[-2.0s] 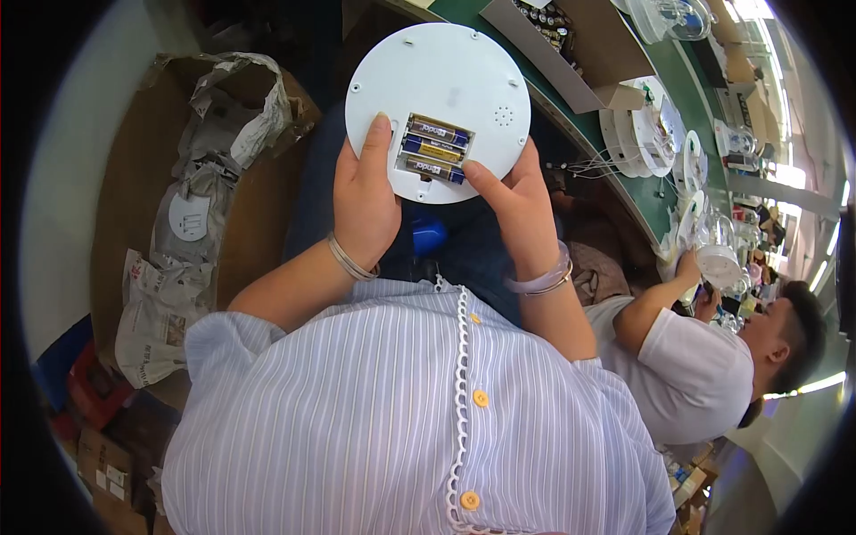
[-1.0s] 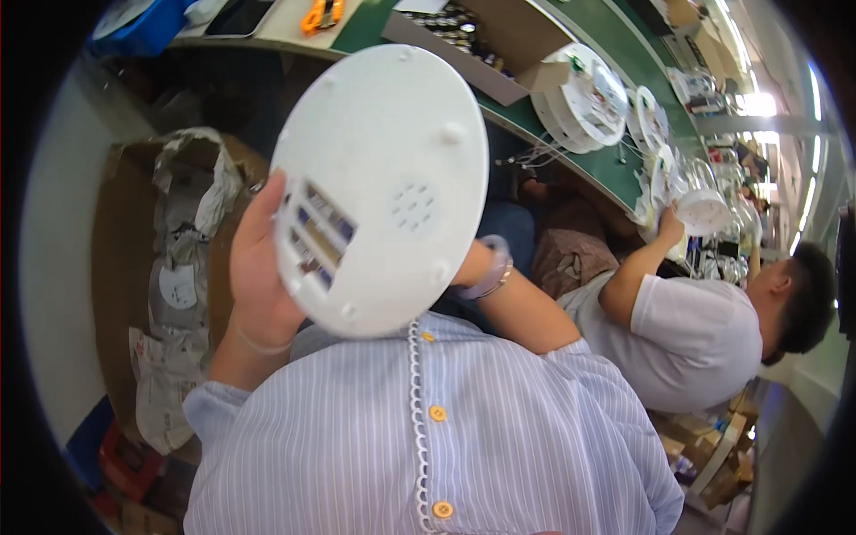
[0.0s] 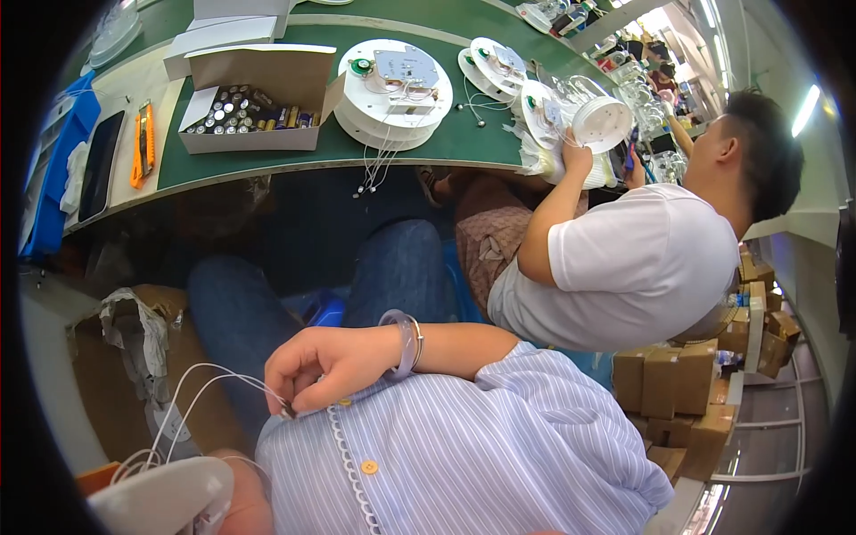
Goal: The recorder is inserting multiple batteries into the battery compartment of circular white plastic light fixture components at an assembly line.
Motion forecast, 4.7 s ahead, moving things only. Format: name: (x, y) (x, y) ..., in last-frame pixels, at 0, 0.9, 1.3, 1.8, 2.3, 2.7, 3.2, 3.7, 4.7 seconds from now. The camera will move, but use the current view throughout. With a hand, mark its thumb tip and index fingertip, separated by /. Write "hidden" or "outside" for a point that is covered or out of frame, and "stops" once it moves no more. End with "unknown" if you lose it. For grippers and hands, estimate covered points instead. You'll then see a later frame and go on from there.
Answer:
white round fixture base with batteries: hidden hidden hidden (134, 301) (325, 323) (342, 132) (402, 51) (451, 81) (417, 71)
right hand: (296, 408)/(276, 411) (302, 418)/(280, 412) (305, 420)/(286, 411) (317, 296)/(280, 239) (355, 271)/(332, 230) (439, 88)/(415, 83) (467, 89)/(460, 79) (498, 22)/(478, 24) (407, 28)/(404, 35)

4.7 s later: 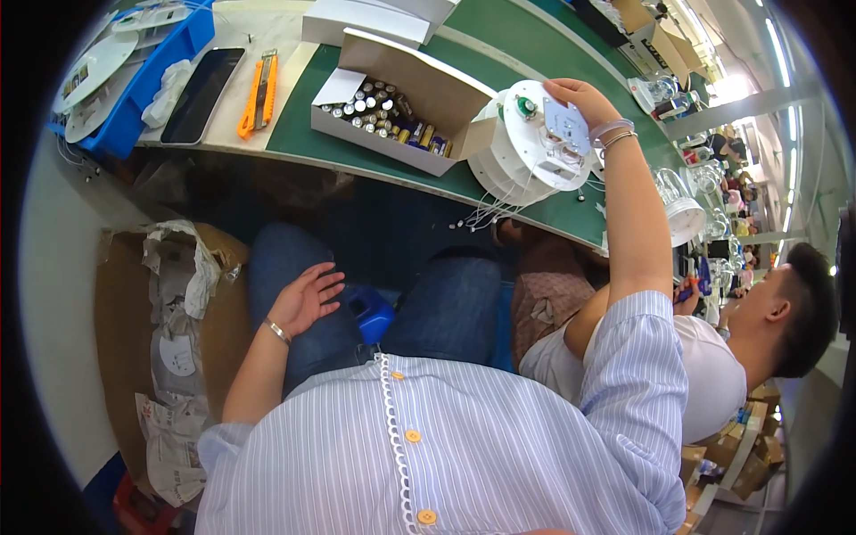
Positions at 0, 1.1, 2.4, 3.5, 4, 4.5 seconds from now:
white round fixture base with batteries: (548, 134) (545, 134) (567, 105) (570, 80) (570, 80) hidden
stack of white round fixture bases: (511, 160) (511, 160) (540, 117) (554, 92) (554, 92) hidden
left hand: (316, 268)/(333, 266) (316, 268)/(334, 264) (313, 274)/(330, 269) (323, 273)/(338, 269) (170, 325)/(176, 307) (194, 351)/(190, 348)
right hand: (546, 84)/(540, 87) (612, 64)/(618, 55) (524, 151)/(522, 157) (497, 75)/(508, 58) (427, 115)/(424, 91) (456, 98)/(454, 76)

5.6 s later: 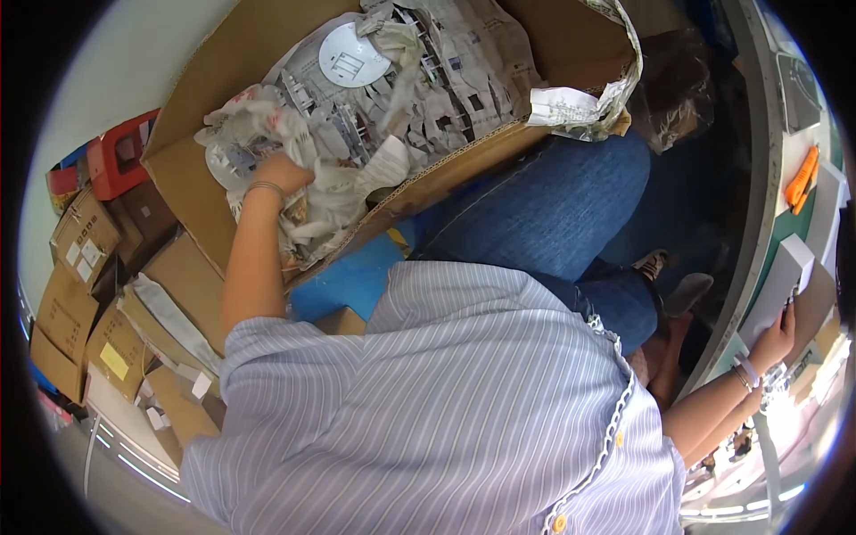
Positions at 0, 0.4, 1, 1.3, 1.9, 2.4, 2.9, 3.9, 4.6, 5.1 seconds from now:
crumpled newspaper sheet: (294, 174) (298, 186) (530, 38) (507, 22) stops
newspaper sheet with colour photos: hidden hidden (247, 135) (247, 135) (247, 135) (247, 135) (246, 124) (501, 79) (521, 61) (521, 61)
white round fixture base: hidden hidden (324, 126) (330, 127) (390, 163) (336, 154) stops
white round fixture base: hidden hidden hidden hidden hidden hidden hidden (255, 128) (271, 111) (291, 21)
handful of batteries: hidden hidden hidden hidden hidden hidden hidden hidden (795, 315) (770, 353)
left hand: (310, 177)/(286, 174) (306, 140)/(271, 133) (538, 15)/(512, 21) (311, 100)/(278, 91) (362, 157)/(358, 145) (333, 139)/(300, 150) (254, 157)/(251, 157) (503, 114)/(510, 106) (292, 136)/(270, 139) (278, 81)/(268, 65)
right hand: (781, 306)/(789, 300) (781, 305)/(787, 300) (781, 302)/(788, 298) (782, 304)/(788, 300) (781, 300)/(788, 296) (780, 301)/(788, 298) (781, 300)/(788, 295) (779, 316)/(787, 313) (787, 309)/(792, 301) (784, 352)/(772, 350)

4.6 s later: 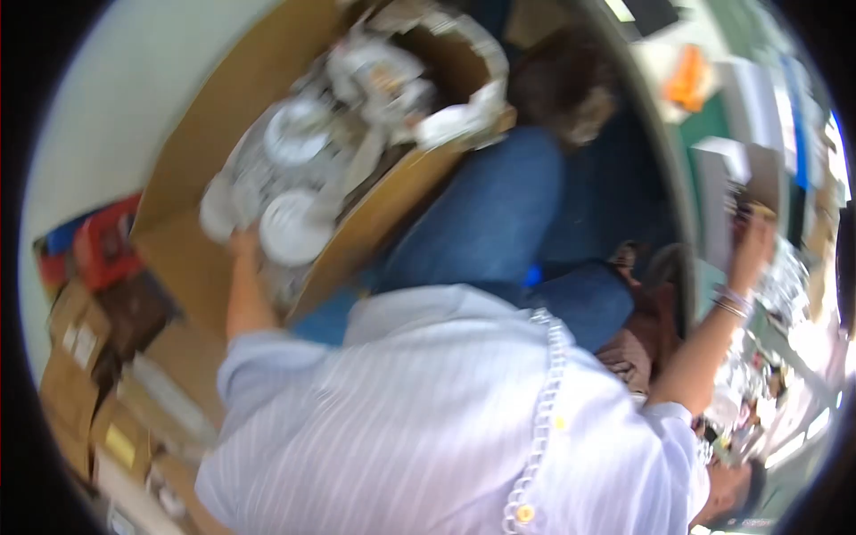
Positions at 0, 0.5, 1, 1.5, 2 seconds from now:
white round fixture base: (227, 207) (223, 125) (658, 345) (667, 338) (664, 335)
handful of batteries: (758, 214) (741, 255) (626, 361) (626, 370) (632, 354)
left hand: (249, 227)/(232, 234) (223, 175)/(214, 163) (637, 308)/(628, 290) (645, 316)/(640, 295) (658, 310)/(643, 281)
right hand: (747, 213)/(749, 204) (755, 245)/(741, 250) (644, 342)/(629, 350) (642, 354)/(626, 361) (628, 359)/(632, 345)

